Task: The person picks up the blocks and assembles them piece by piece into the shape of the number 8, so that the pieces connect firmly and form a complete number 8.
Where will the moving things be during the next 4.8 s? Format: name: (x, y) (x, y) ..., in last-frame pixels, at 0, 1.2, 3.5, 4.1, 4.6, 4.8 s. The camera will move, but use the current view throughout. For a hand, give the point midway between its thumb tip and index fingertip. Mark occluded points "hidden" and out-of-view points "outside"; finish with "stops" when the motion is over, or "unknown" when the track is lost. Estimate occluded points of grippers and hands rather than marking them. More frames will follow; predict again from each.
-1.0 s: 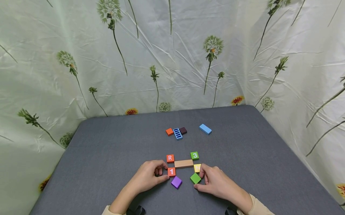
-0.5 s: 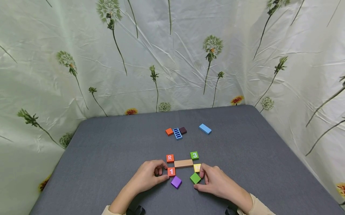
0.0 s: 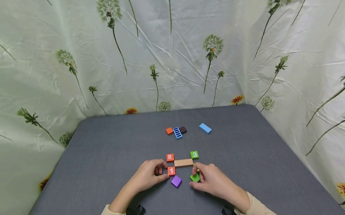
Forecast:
right hand: (190, 183) (175, 185) (203, 138) (209, 132) stops

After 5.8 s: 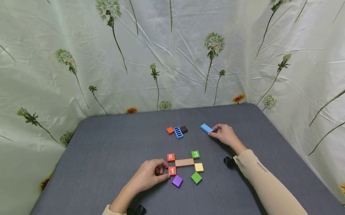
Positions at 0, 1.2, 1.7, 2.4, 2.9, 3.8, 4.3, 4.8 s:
light blue rectangular block: (206, 128) (210, 143) (208, 162) (196, 186) (190, 193) stops
right hand: (210, 132) (215, 147) (213, 166) (202, 188) (196, 195) stops

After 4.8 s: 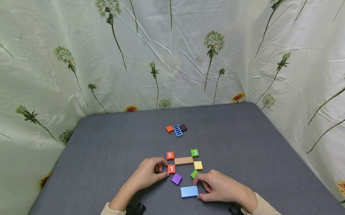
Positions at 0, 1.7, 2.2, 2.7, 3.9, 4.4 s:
right hand: (194, 194) (190, 189) (192, 187) (194, 184) (194, 181) (190, 146)

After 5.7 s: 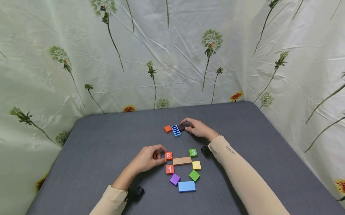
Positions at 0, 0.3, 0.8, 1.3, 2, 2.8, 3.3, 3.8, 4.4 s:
dark brown square block: (182, 127) (181, 128) (182, 128) (182, 130) (186, 135) (188, 143) stops
right hand: (182, 126) (182, 126) (182, 127) (182, 129) (185, 134) (188, 141) stops

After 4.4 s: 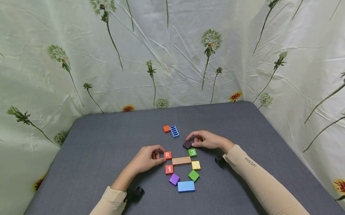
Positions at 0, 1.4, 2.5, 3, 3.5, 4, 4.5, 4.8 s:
left hand: (163, 158) (163, 158) (158, 136) (161, 129) (162, 128) (164, 129) (164, 133) (166, 136)

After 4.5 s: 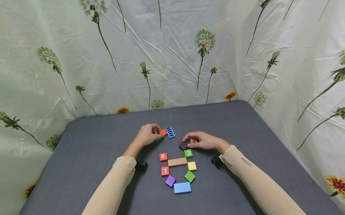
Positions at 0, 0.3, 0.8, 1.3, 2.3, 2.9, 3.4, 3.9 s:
plain orange square block: (163, 133) (165, 136) (168, 141) (167, 144) (167, 145) stops
left hand: (160, 134) (162, 138) (164, 143) (164, 146) stops

